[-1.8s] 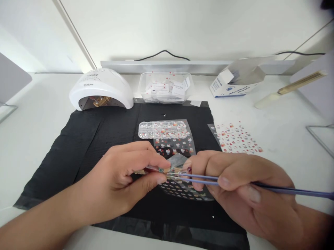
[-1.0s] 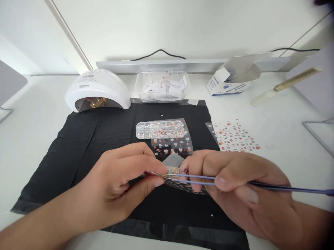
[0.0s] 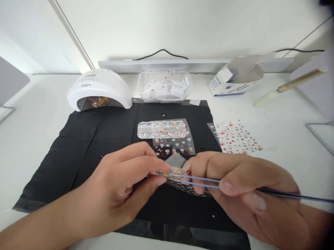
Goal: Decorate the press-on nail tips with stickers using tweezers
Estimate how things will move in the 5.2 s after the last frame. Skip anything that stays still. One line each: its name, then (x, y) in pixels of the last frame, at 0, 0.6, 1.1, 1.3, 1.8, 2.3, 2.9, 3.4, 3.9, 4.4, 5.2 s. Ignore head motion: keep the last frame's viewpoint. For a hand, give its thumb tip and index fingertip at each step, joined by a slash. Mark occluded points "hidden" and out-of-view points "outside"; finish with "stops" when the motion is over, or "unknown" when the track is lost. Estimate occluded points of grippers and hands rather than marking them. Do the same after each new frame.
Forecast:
blue-purple tweezers: (247, 188) hidden hidden hidden (246, 193) (247, 193) (249, 202) (248, 203) (247, 200) (242, 195) (237, 194)
clear sheet of small colorful nail stickers: (178, 181) (179, 180) (178, 181) (178, 181) (178, 181) (179, 181) (177, 180) (177, 180) (176, 183) (172, 194) (159, 208)
left hand: (159, 175)/(171, 176) (158, 174)/(171, 174) (159, 176)/(172, 175) (158, 176)/(171, 176) (158, 176)/(171, 177) (158, 176)/(171, 178) (159, 177)/(173, 179) (158, 180)/(172, 180) (157, 180)/(170, 180) (160, 181)/(170, 178) (153, 171)/(162, 177)

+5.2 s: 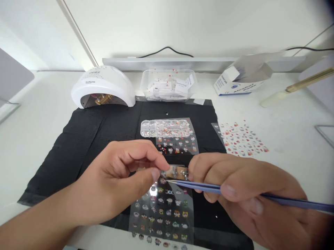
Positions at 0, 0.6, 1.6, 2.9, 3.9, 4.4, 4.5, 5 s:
blue-purple tweezers: (248, 195) (252, 191) (238, 171) (227, 168) (227, 166) stops
clear sheet of small colorful nail stickers: (162, 207) (157, 178) (134, 123) stops
left hand: (158, 169)/(167, 175) (145, 147)/(154, 145) (149, 170)/(150, 169) (159, 173)/(155, 172) (159, 173)/(154, 173) (160, 173)/(154, 173) (160, 173)/(155, 173) (164, 177)/(159, 177)
right hand: (253, 190)/(221, 200) (243, 187)/(227, 192) (210, 168)/(196, 170) (204, 164)/(192, 169) (201, 163)/(191, 169) (200, 161)/(190, 169) stops

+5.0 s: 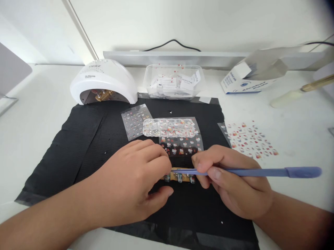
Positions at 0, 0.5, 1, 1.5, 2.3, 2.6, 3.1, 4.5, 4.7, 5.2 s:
blue-purple tweezers: (243, 172) (243, 172) (245, 166) (237, 147) (236, 147) (235, 148) (237, 144) hidden hidden hidden
clear sheet of small colorful nail stickers: (136, 122) (136, 122) (136, 122) (136, 122) (136, 122) (136, 122) (135, 121) (197, 185) (196, 192) (187, 186)
left hand: (168, 180)/(163, 180) (170, 177)/(161, 181) (169, 177)/(163, 183) (170, 178)/(166, 182) (164, 177)/(165, 174) (166, 177)/(162, 163) (142, 136)/(135, 107) (163, 166)/(168, 129) (171, 172)/(176, 148) (173, 175)/(177, 157)
right hand: (208, 165)/(198, 174) (210, 166)/(198, 174) (216, 161)/(204, 168) (217, 139)/(215, 148) (215, 142)/(212, 150) (216, 142)/(212, 148) (221, 137)/(213, 145) unknown

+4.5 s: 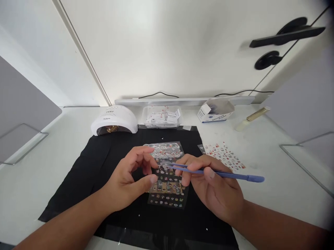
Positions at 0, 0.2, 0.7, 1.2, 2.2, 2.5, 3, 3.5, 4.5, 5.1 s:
blue-purple tweezers: (211, 173) (209, 175) (207, 180) (202, 185) (199, 181) (199, 182) (198, 182) (198, 182) (202, 186) (201, 187)
left hand: (154, 176)/(155, 152) (159, 179)/(160, 163) (161, 183)/(163, 170) (157, 178)/(162, 166) (163, 185)/(166, 179) (161, 186)/(166, 182) (160, 186)/(166, 183) (161, 186)/(166, 184) (160, 185)/(165, 183) (159, 188)/(164, 189)
right hand: (208, 167)/(190, 171) (206, 172)/(187, 172) (207, 181)/(186, 179) (204, 189)/(183, 185) (203, 184)/(188, 186) (206, 186)/(188, 188) (204, 186)/(187, 188) (205, 188)/(186, 186) (206, 192)/(191, 191) (205, 194)/(189, 190)

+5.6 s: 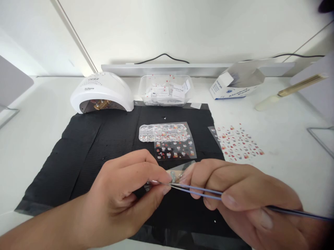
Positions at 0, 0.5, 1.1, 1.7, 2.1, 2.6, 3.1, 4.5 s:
blue-purple tweezers: (249, 203) (249, 202) (249, 203) (249, 203) (252, 205) (257, 211) (251, 203) (237, 202)
clear sheet of small colorful nail stickers: (176, 177) (176, 177) (176, 177) (176, 178) (176, 178) (174, 190) (179, 192) (175, 186)
left hand: (162, 182)/(172, 186) (162, 183)/(172, 186) (162, 184)/(172, 186) (162, 184)/(171, 189) (162, 184)/(171, 186) (160, 184)/(164, 187) (166, 185)/(170, 178) (164, 178)/(171, 182)
right hand: (250, 212)/(222, 208) (256, 213)/(223, 209) (256, 215)/(230, 212) (255, 215)/(229, 211) (253, 216)/(229, 213) unknown

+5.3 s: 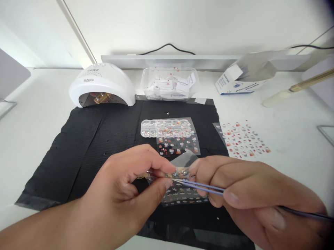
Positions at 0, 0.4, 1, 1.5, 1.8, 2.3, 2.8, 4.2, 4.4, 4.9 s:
blue-purple tweezers: (250, 199) (252, 201) hidden hidden (262, 204) (260, 199) hidden (267, 196) (267, 197) (266, 198)
clear sheet of small colorful nail stickers: (180, 182) (180, 182) (184, 195) (179, 177) (178, 173) (180, 179) (183, 184) (187, 212) stops
left hand: (167, 176)/(174, 180) (167, 176)/(176, 181) (172, 178)/(176, 165) (168, 173)/(172, 164) (165, 173)/(175, 157) (166, 172)/(175, 175) (168, 181)/(180, 181) (172, 194)/(182, 197) (172, 195)/(182, 198) (172, 197)/(182, 200)
right hand: (263, 212)/(226, 203) (264, 217)/(227, 209) unknown

